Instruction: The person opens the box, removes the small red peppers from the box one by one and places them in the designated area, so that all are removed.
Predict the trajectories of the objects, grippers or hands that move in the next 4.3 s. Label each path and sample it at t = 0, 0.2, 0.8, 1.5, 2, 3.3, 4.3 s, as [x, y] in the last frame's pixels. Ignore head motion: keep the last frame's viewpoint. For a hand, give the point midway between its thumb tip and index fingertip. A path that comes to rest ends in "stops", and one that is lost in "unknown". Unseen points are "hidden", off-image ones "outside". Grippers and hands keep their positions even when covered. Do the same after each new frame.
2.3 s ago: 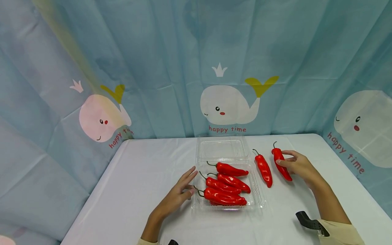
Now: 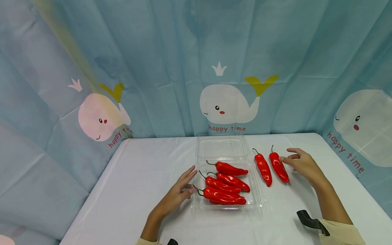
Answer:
right hand: [283, 155] [283, 152] [272, 147] [249, 154] [231, 169] [215, 194] [217, 195]

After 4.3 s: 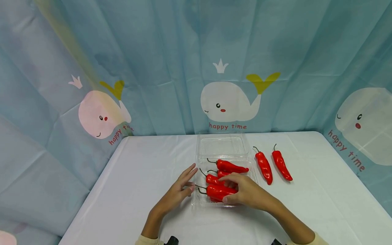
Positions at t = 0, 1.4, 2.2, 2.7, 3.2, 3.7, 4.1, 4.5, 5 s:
red pepper: [225, 193] [247, 169] [279, 157] [290, 155] [299, 159] [300, 162] stops
right hand: [218, 193] [243, 164] [277, 148] [290, 149] [301, 153] [303, 158] [303, 160] stops

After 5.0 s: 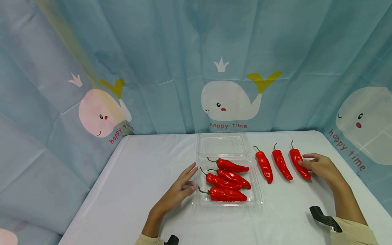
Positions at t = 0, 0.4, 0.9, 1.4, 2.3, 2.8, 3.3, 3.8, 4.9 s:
right hand: [303, 160] [305, 159] [302, 149] [290, 144] [257, 149] [239, 160] [232, 166] [228, 167] [228, 168]

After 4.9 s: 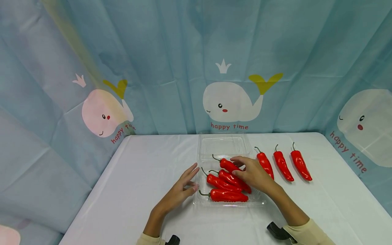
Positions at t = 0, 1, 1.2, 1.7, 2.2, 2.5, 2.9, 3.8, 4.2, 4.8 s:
red pepper: [234, 169] [236, 165] [239, 163] [248, 156] [271, 149] [284, 147] [297, 149] [318, 157] [322, 163] [322, 165]
right hand: [229, 169] [231, 164] [234, 161] [245, 152] [269, 142] [283, 140] [297, 139] [320, 150] [325, 156] [325, 160]

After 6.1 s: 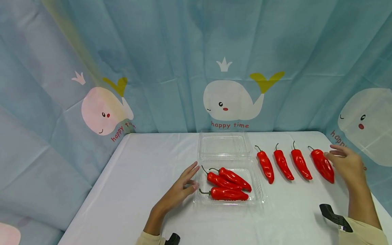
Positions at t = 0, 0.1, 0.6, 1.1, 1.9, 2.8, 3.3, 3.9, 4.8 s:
right hand: [332, 150] [331, 148] [317, 137] [297, 134] [261, 147] [233, 167] [227, 174] [227, 176] [227, 178]

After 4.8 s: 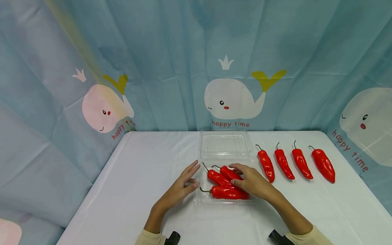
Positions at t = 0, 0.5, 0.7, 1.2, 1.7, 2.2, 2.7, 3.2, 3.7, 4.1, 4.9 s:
red pepper: [235, 177] [235, 177] [236, 177] [236, 176] [237, 175] [238, 171] [243, 168] [254, 170] [264, 171] [270, 176] [279, 190]
right hand: [227, 177] [227, 177] [227, 177] [228, 175] [230, 172] [232, 164] [239, 159] [250, 159] [260, 160] [267, 164] [276, 179]

